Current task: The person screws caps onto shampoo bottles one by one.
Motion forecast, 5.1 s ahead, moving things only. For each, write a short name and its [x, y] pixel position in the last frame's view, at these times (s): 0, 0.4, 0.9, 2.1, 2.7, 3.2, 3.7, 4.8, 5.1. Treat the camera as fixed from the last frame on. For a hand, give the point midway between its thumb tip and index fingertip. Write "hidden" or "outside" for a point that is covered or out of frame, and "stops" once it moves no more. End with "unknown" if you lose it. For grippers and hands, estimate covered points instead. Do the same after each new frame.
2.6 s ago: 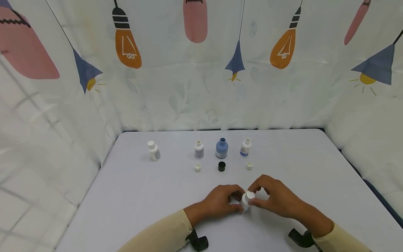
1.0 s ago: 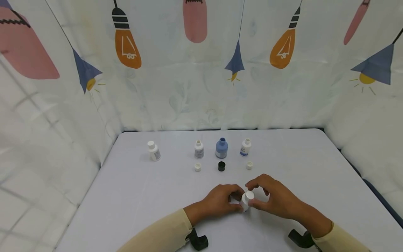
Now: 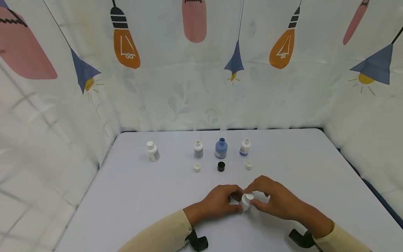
wide white plastic bottle: [246, 202] [245, 202] [245, 201] [246, 202] [244, 199] [236, 193] [219, 186] [182, 170] [176, 168]
wide white screw cap: [249, 197] [250, 195] [250, 195] [250, 195] [247, 193] [238, 187] [220, 180] [181, 163] [174, 161]
left hand: [239, 205] [239, 205] [239, 205] [239, 205] [241, 204] [231, 197] [214, 190] [176, 174] [169, 172]
right hand: [243, 201] [243, 200] [242, 201] [243, 201] [240, 197] [244, 190] [247, 188] [242, 182] [241, 181]

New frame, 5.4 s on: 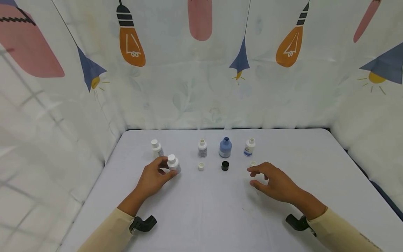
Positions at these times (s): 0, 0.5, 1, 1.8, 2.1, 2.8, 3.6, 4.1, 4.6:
wide white plastic bottle: [174, 165] [165, 162] [158, 161] [155, 160] stops
wide white screw cap: [171, 158] [162, 156] [155, 154] [151, 153] stops
left hand: [168, 168] [158, 165] [150, 163] [146, 162] [145, 163] [163, 173] [185, 158] [190, 153] [194, 151]
right hand: [245, 180] [244, 178] [244, 179] [243, 179] [242, 178] [237, 172] [222, 169] [213, 168] [205, 167]

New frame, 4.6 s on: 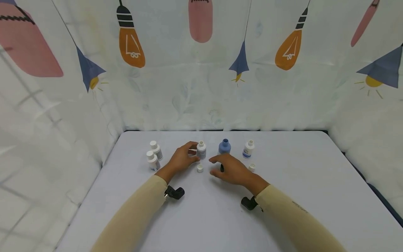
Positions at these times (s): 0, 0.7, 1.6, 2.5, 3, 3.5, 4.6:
white bottle with gray label: [201, 150] [201, 150] [201, 150] [199, 158] [201, 168] [205, 177] [205, 177]
small white screw cap: [200, 168] [200, 168] [200, 168] [208, 167] [217, 168] [222, 172] [213, 170]
left hand: [193, 152] [193, 150] [193, 151] [192, 159] [194, 170] [198, 179] [199, 179]
right hand: [204, 169] [195, 170] [192, 172] [201, 170] [211, 172] [215, 176] [208, 175]

